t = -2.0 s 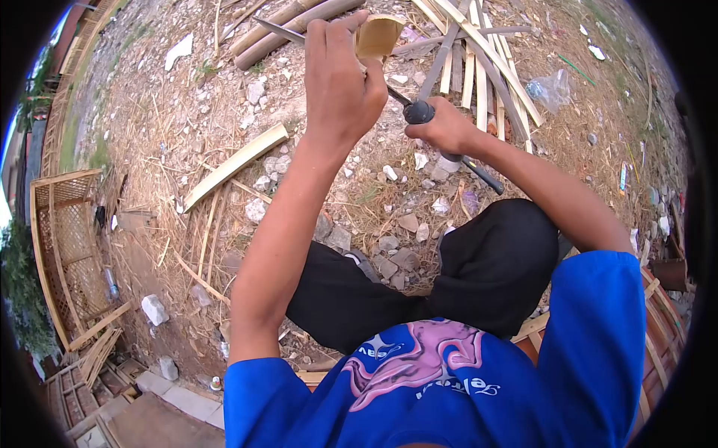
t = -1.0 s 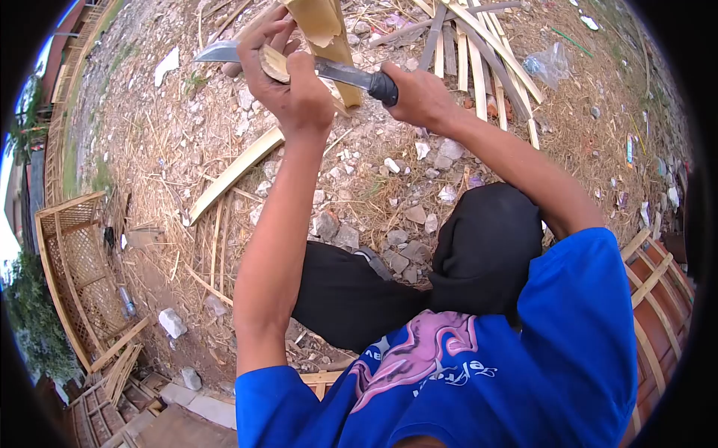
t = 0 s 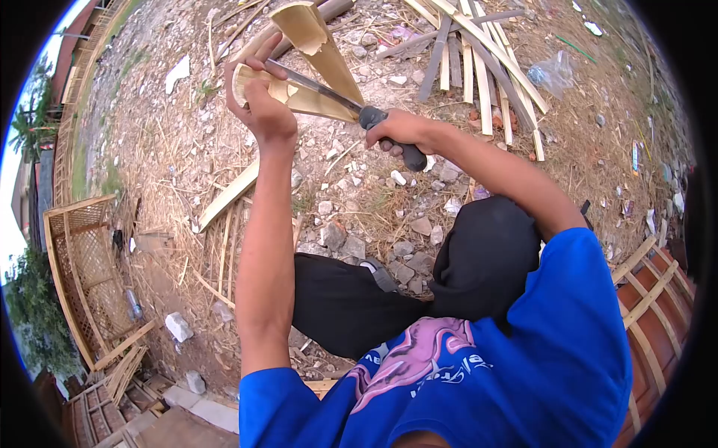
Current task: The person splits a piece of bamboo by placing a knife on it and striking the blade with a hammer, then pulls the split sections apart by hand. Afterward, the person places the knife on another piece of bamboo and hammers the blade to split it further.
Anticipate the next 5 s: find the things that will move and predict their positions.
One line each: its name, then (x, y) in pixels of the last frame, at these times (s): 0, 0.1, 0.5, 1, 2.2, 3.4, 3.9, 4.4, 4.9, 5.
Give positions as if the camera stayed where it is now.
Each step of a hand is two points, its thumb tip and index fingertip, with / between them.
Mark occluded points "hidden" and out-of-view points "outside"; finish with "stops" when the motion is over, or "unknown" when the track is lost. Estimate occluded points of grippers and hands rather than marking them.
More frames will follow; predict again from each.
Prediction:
large knife with black wrapped handle: (340, 99) (346, 104) (352, 105) (352, 112) (358, 112) (367, 139) stops
narrow split bamboo section: (301, 99) (306, 99) (308, 100) (308, 100) (299, 104) (300, 105) (262, 127) (245, 157) (233, 164) (234, 164)
narrow split bamboo section: (325, 56) (333, 62) (335, 60) (328, 55) (319, 37) (295, 58) (353, 43) (253, 93) (259, 159) (254, 159)
left hand: (259, 75)/(262, 62) (265, 76)/(268, 60) (268, 82)/(270, 68) (272, 79)/(273, 68) (258, 86)/(267, 71) (264, 84)/(266, 68) (204, 114)/(209, 96) (168, 143)/(188, 113) (194, 129)/(177, 112) (196, 133)/(179, 114)
right hand: (371, 142)/(377, 138) (372, 147)/(378, 141) (381, 141)/(386, 131) (376, 146)/(383, 143) (386, 144)/(394, 141) (358, 120)/(370, 83) (352, 68)/(354, 54) (295, 112)/(285, 95) (298, 160)/(286, 138) (289, 171)/(262, 131)

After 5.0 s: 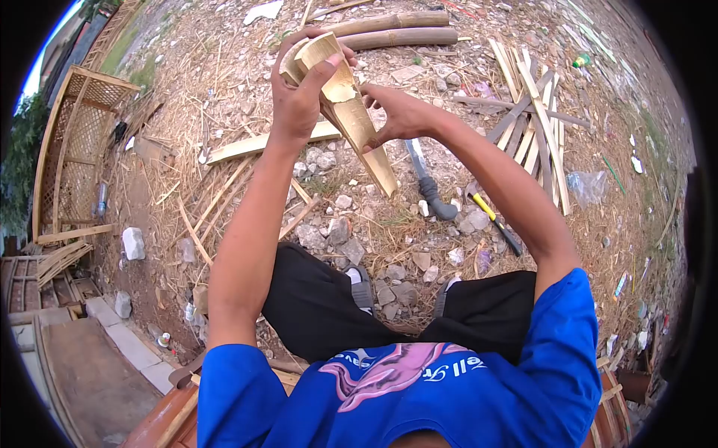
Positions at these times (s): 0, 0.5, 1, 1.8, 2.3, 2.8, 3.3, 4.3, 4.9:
narrow split bamboo section: (326, 112) (324, 124) (369, 130) stops
narrow split bamboo section: (355, 119) (345, 119) (363, 147) (357, 160) stops
wide bamboo half-pipe: (265, 142) (265, 142) (265, 142) (264, 132) (293, 97) (422, 179) (424, 74) (436, 78) (455, 83)
left hand: (333, 60)/(326, 33) (309, 47)/(276, 21) (237, 53)/(213, 35) (142, 130)/(132, 86) (306, 99)/(293, 67) (430, 147)/(425, 128) outside (424, 24)/(401, 5) (423, 12)/outside
right hand: (362, 150)/(354, 101) (341, 156)/(356, 117) (350, 122)/(377, 106) (324, 133)/(320, 118) (331, 86)/(313, 75) (455, 119)/(427, 106) (506, 96)/(524, 40) (498, 208)/(496, 186) (430, 215)/(441, 194)

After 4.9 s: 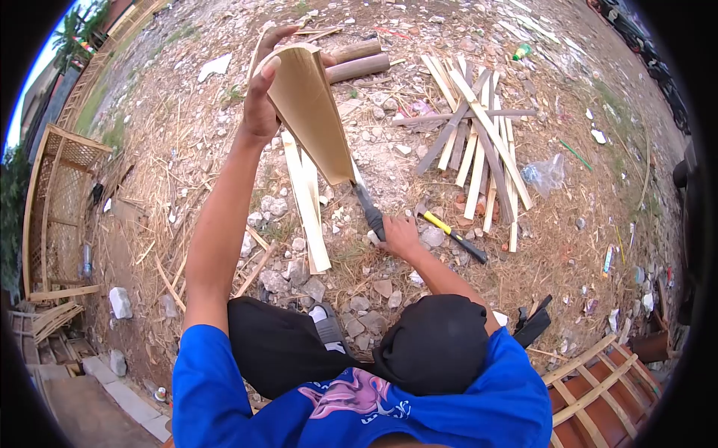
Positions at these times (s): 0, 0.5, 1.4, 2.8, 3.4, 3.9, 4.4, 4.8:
large knife with black wrapped handle: (362, 195) (375, 193) (388, 88) (376, 96) (378, 101) (375, 98) (385, 79) (418, 92)
wide bamboo half-pipe: (312, 118) (293, 107) (339, 140) (353, 138) (354, 135) (342, 148) (351, 134) (380, 138)
left hand: (272, 63)/(299, 29) (207, 41)/(262, 28) (348, 91)/(335, 57) (382, 102)/(355, 77) (385, 98)/(356, 76) (375, 101)/(350, 80) (383, 87)/(357, 61) (419, 121)/(389, 86)
right hand: (380, 242)/(388, 220) (388, 231)/(404, 218) (403, 186)/(406, 159) (380, 178)/(388, 159) (379, 182)/(387, 163) (381, 186)/(387, 167) (393, 175)/(399, 158) (413, 175)/(419, 157)

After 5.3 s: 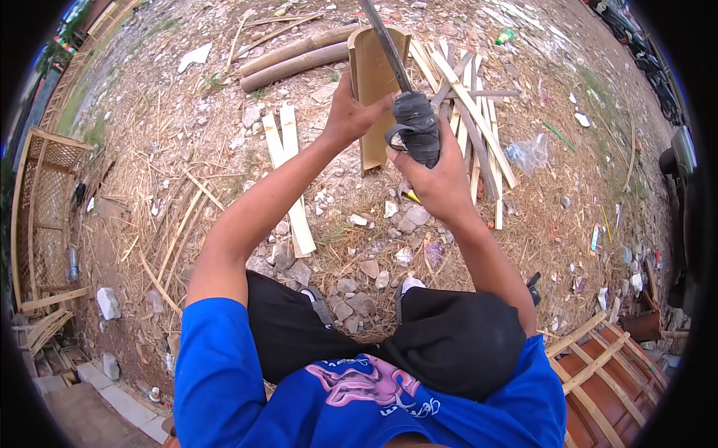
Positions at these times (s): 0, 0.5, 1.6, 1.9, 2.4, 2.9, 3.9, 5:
large knife with black wrapped handle: (399, 71) (418, 59) (448, 121) (509, 112) (581, 96) outside (333, 56) (353, 54)
wide bamboo half-pipe: (378, 95) (383, 96) (320, 88) (349, 81) (423, 82) (368, 103) (332, 75) (343, 74)
left hand: (397, 101)/(377, 67) (388, 115)/(383, 91) (324, 79)/(323, 80) (288, 63)/(302, 63) (329, 72)/(350, 99) (374, 129)/(341, 93) (347, 63)/(333, 45) (361, 70)/(346, 48)
right hand: (394, 150)/(410, 121) (417, 132)/(441, 94) (437, 175)/(442, 169) (477, 155)/(492, 146) (534, 118)/(544, 119) (378, 60)/(391, 20) (346, 135)/(361, 91) (358, 129)/(379, 86)

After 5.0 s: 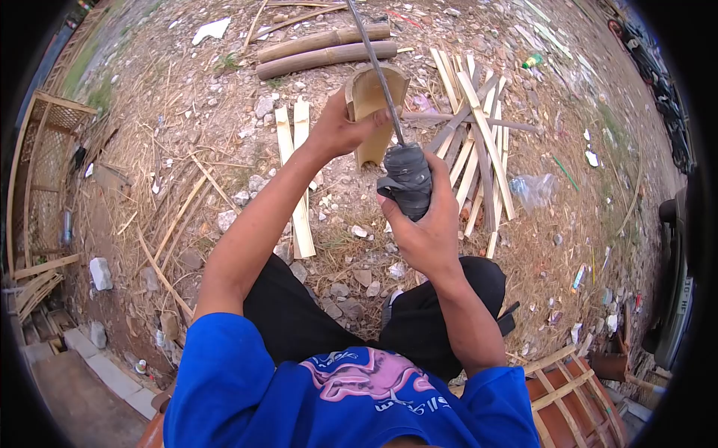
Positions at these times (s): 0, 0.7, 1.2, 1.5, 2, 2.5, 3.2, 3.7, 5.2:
large knife with black wrapped handle: (393, 112) (392, 114) (396, 116) (402, 112) (419, 106) (389, 103) (361, 105) (361, 109) (361, 102)
claw hammer with yellow and black handle: (435, 236) (435, 236) (435, 236) (435, 236) (435, 236) (435, 236) (435, 236) (437, 225) (471, 65)
wide bamboo half-pipe: (375, 116) (375, 116) (379, 119) (384, 119) (390, 114) (374, 107) (372, 110) (363, 113) (344, 119)
left hand: (393, 116)/(381, 82) (393, 117)/(383, 83) (397, 129)/(385, 89) (398, 125)/(384, 95) (405, 132)/(376, 83) (380, 129)/(401, 142) (340, 128)/(373, 154) (341, 139)/(372, 161) (345, 131)/(374, 154)
right hand: (384, 197)/(412, 153) (385, 197)/(409, 154) (380, 196)/(407, 157) (393, 197)/(420, 154) (400, 176)/(423, 146) (368, 179)/(412, 144) (463, 228)/(471, 213) (442, 233)/(447, 224) (493, 104)/(493, 85)

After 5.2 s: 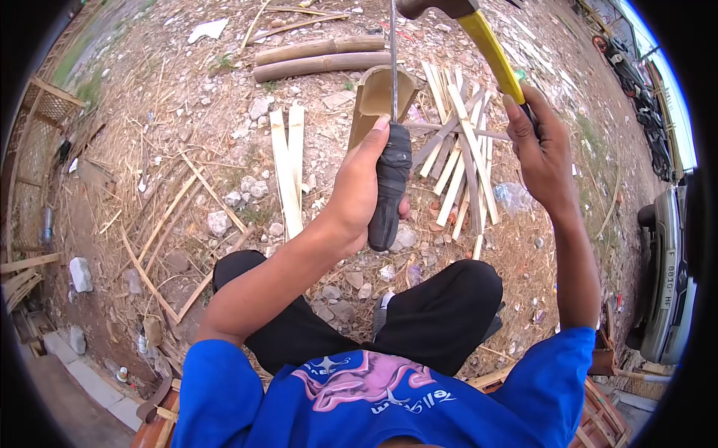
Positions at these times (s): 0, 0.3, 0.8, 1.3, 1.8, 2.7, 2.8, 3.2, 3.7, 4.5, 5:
claw hammer with yellow and black handle: (505, 76) (543, 52) (479, 77) (439, 99) (481, 66) (584, 44) (417, 105) (424, 109) (433, 92) (453, 90) (583, 74)
wide bamboo half-pipe: (377, 112) (375, 116) (363, 127) (358, 129) stops
left hand: (381, 122)/(401, 146) (385, 123)/(406, 148) (387, 125)/(408, 156) (387, 129)/(407, 161) (385, 126)/(407, 159) (388, 123)/(412, 152) (387, 122)/(411, 150) (391, 126)/(411, 155) (391, 127)/(411, 154) (398, 131)/(416, 159) (395, 133)/(410, 162)
right hand: (504, 109)/(501, 94) (549, 84)/(535, 60) (506, 111)/(504, 93) (487, 122)/(494, 105) (525, 97)/(518, 80) (567, 88)/(555, 57) (495, 117)/(491, 97) (489, 130)/(489, 112) (497, 117)/(498, 100) (512, 119)/(510, 100) (561, 113)/(547, 86)

